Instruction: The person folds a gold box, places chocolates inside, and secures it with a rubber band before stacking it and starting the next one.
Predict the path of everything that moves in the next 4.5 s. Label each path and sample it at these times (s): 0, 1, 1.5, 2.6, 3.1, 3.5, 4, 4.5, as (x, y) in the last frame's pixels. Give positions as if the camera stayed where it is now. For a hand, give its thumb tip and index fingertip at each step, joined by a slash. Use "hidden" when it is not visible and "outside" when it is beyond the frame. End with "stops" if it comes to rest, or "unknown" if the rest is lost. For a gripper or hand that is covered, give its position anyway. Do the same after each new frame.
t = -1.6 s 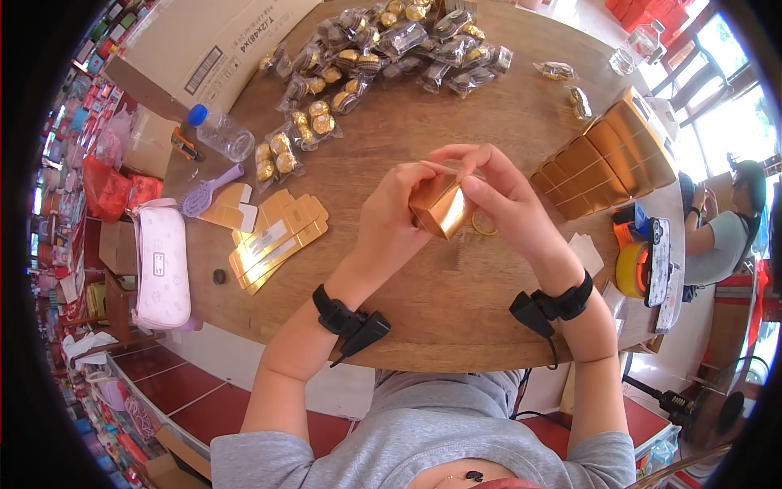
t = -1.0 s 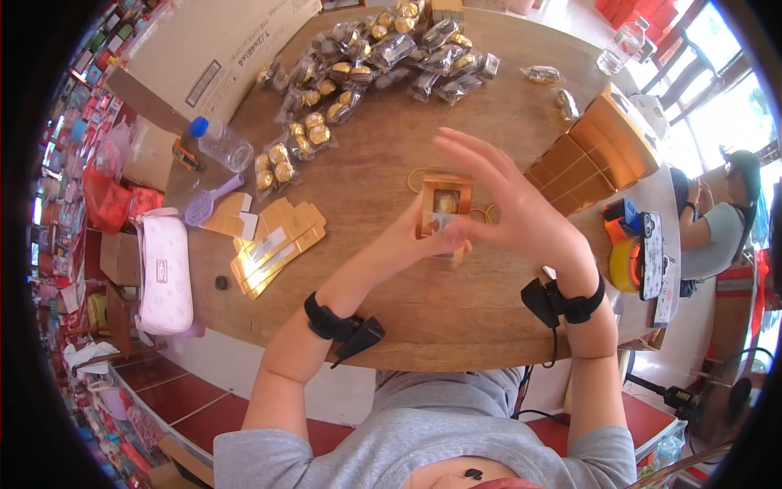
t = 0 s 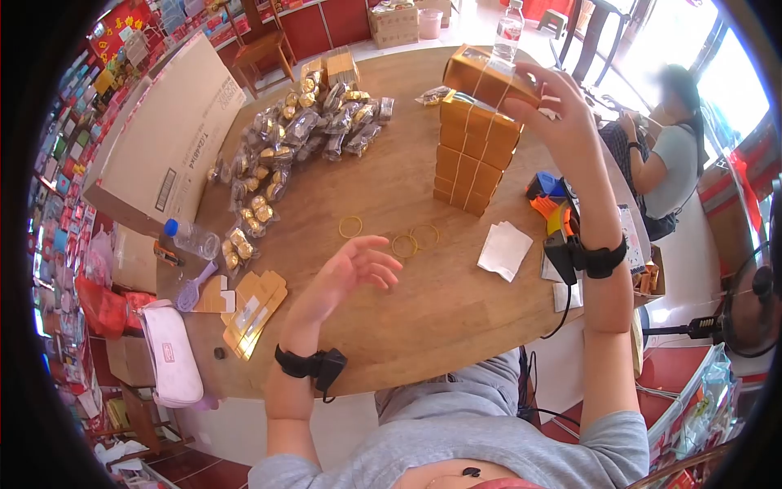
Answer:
gold window box with chocolates: (489, 79) (488, 90) (489, 89) (728, 266) (678, 268) hidden hidden hidden
stack of banded gold boxes: (479, 130) (479, 130) (478, 133) (710, 275) (665, 267) (635, 263) (627, 263) (633, 253)
left hand: (344, 253)/(385, 241) (362, 263)/(392, 248) (368, 265)/(395, 249) (335, 230)/(366, 226) (325, 227)/(356, 218) (347, 226)/(365, 215) (332, 227)/(354, 215) (333, 221)/(356, 213)
right hand: (508, 104)/(520, 68) (496, 146)/(541, 84) (493, 161)/(517, 110) (700, 292)/(719, 285) (656, 278)/(669, 279) (636, 265)/(644, 273) (626, 273)/(633, 270) (632, 264)/(635, 257)

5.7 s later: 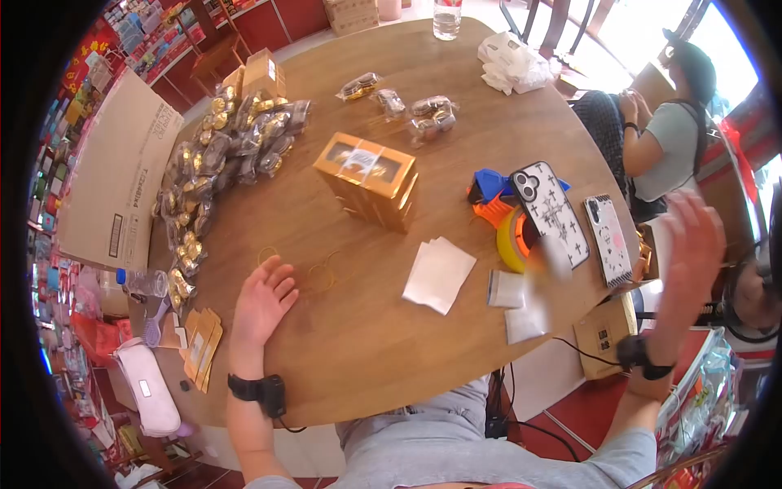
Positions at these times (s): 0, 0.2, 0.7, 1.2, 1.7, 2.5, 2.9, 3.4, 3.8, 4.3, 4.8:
stack of banded gold boxes: (367, 174) (367, 174) (389, 162) (627, 317) (673, 266) hidden hidden hidden hidden hidden hidden
stack of banded gold boxes: (379, 210) (379, 210) (379, 210) (379, 210) (379, 210) (379, 210) (379, 210) (485, 240) (637, 299) (644, 245) (623, 263)
left hand: (254, 270)/(275, 257) (267, 281)/(284, 271) (273, 288)/(288, 276) (252, 272)/(273, 259) (242, 270)/(268, 256) (254, 272)/(272, 260) (266, 287)/(284, 275) (265, 286)/(280, 274) (249, 277)/(271, 264) stops
right hand: (668, 257)/(683, 195) (413, 297)/(433, 190) (409, 224)/(427, 147) (628, 325)/(631, 323) (669, 270)/(685, 275) (666, 291)/(683, 266) (402, 250)/(384, 180) (529, 314)/(530, 207) (639, 308)/(639, 302) (642, 249)/(643, 249) (616, 272)/(629, 268)

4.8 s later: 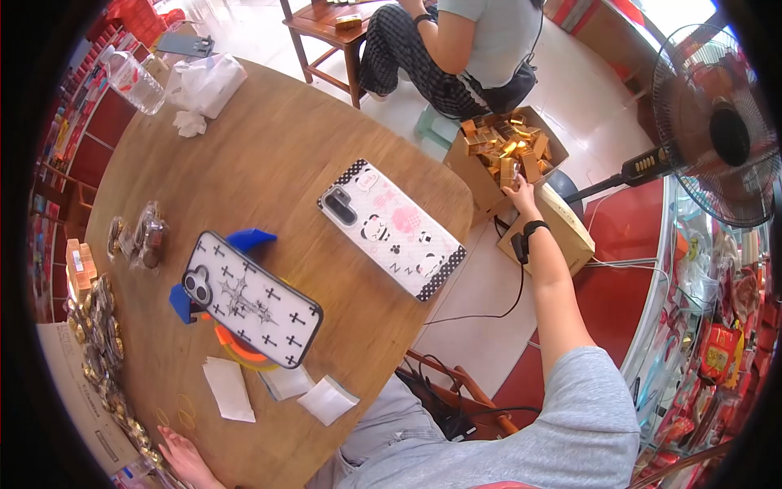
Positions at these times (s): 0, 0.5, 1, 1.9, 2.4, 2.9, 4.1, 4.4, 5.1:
foldable gold box blank: hidden hidden outside (143, 460) (166, 417) (166, 431) (163, 423) (154, 422) (155, 444)
left hand: (160, 445)/(160, 427) (174, 460)/(172, 438) outside outside/(143, 479) (149, 473)/(135, 450) (156, 459)/(146, 433) (152, 455)/(153, 430) (150, 457)/(136, 435) (137, 464)/(132, 439)
right hand: (505, 187)/(520, 172) (503, 210)/(507, 199) outside outside/(136, 455) (124, 431)/(129, 405) (132, 458)/(127, 414) (151, 471)/(120, 411) (147, 464)/(126, 421) (98, 429)/(94, 420)

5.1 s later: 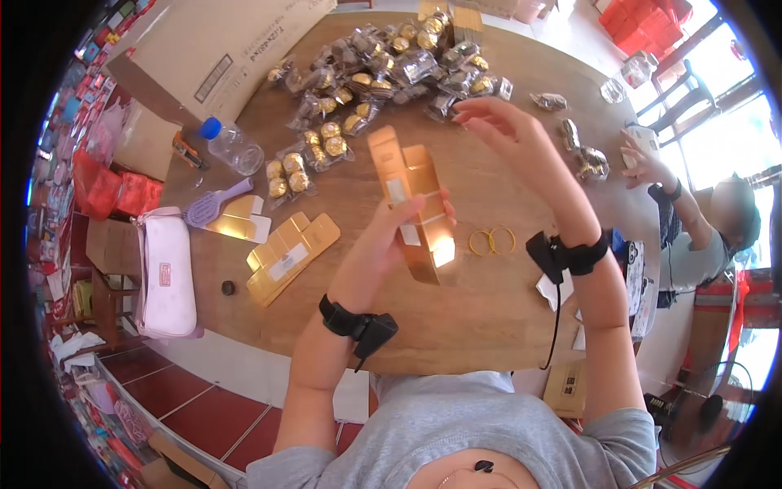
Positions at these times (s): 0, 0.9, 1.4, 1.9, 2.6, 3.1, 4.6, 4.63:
foldable gold box blank: (413, 205) (467, 254) (464, 248) (480, 288) (583, 289) (571, 305) (548, 300) (548, 301)
pile of wrapped chocolate packets: (385, 73) (385, 73) (385, 73) (385, 73) (409, 71) (462, 91) (524, 107) (526, 108)
left hand: (419, 197)/(437, 178) (491, 276)/(490, 240) (485, 262)/(483, 227) (507, 280)/(508, 256) (388, 27)/(376, 26) (450, 74)/(436, 72) (429, 85)/(414, 47) (431, 91)/(417, 51)
right hand: (474, 123)/(461, 106) (497, 244)/(495, 202) (493, 255)/(479, 222) (497, 285)/(500, 247) (603, 276)/(588, 251) (582, 290)/(565, 264) (567, 282)/(557, 258) (567, 284)/(556, 260)

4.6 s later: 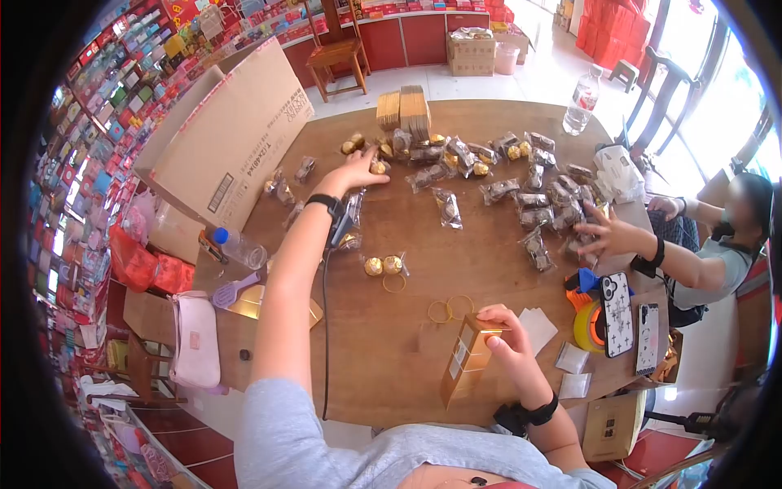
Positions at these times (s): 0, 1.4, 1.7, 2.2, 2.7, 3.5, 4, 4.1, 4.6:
foldable gold box blank: (470, 357) (468, 354) (456, 360) (451, 365) (460, 356) (450, 373) (457, 361) stops
pile of wrapped chocolate packets: (472, 176) (474, 189) (481, 192) (463, 217) (474, 218) (474, 218) (483, 210) (487, 211) (482, 191)
clear packet of chocolates: (305, 167) (306, 167) (335, 169) (308, 206) (353, 193) hidden hidden hidden hidden
left hand: (388, 183)/(375, 148) (305, 177)/(285, 160) (332, 181)/(330, 167) (402, 207)/(400, 174) (357, 200)/(350, 191) (321, 256)/(297, 241) (423, 229)/(408, 185) (436, 283)/(443, 225) (414, 244)/(429, 223)
right hand: (486, 339)/(479, 319) (484, 339)/(478, 318) (466, 345)/(460, 326) (461, 350)/(457, 329) (475, 340)/(470, 319) (466, 353)/(457, 331) (477, 337)/(468, 318) stops

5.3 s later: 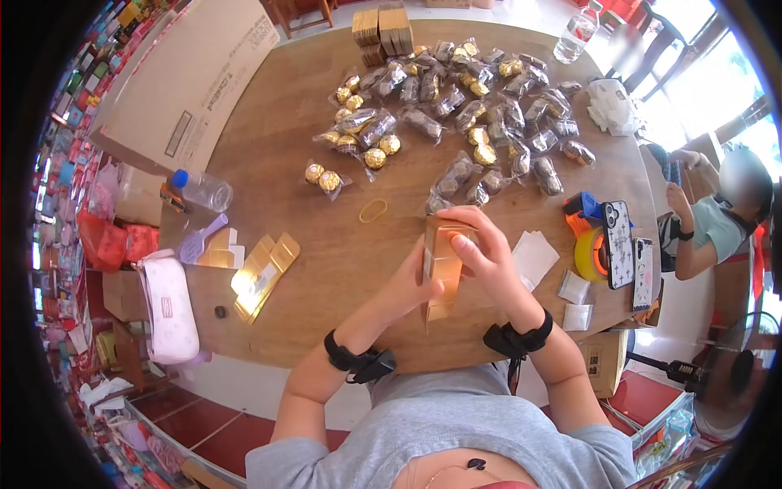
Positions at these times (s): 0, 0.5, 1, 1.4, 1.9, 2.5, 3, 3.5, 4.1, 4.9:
foldable gold box blank: (444, 263) (438, 282) (437, 283) (431, 283) (417, 280) (397, 261) (387, 249) (386, 236) (389, 229) (398, 232)
clear packet of chocolates: (547, 175) (547, 175) (547, 175) (547, 175) (547, 175) (524, 172) (550, 172) (664, 169) hidden hidden
clear packet of chocolates: hidden hidden hidden hidden hidden hidden (545, 62) (545, 62) (546, 61) (620, 148)
left hand: (437, 274)/(446, 228) (429, 259)/(461, 270) (413, 254)/(454, 265) (414, 250)/(449, 273) (413, 258)/(445, 286) (375, 228)/(429, 225) (365, 222)/(412, 214) (364, 212)/(402, 202) (372, 208)/(407, 200) (379, 211)/(412, 211)
right hand: (449, 245)/(439, 220) (465, 254)/(436, 237) (466, 245)/(437, 235) (457, 256)/(439, 231) (444, 272)/(431, 239) (516, 189)/(511, 142) (547, 185)/(548, 157) (663, 159)/(660, 158) (543, 87)/(537, 58) (623, 168)/(613, 155)

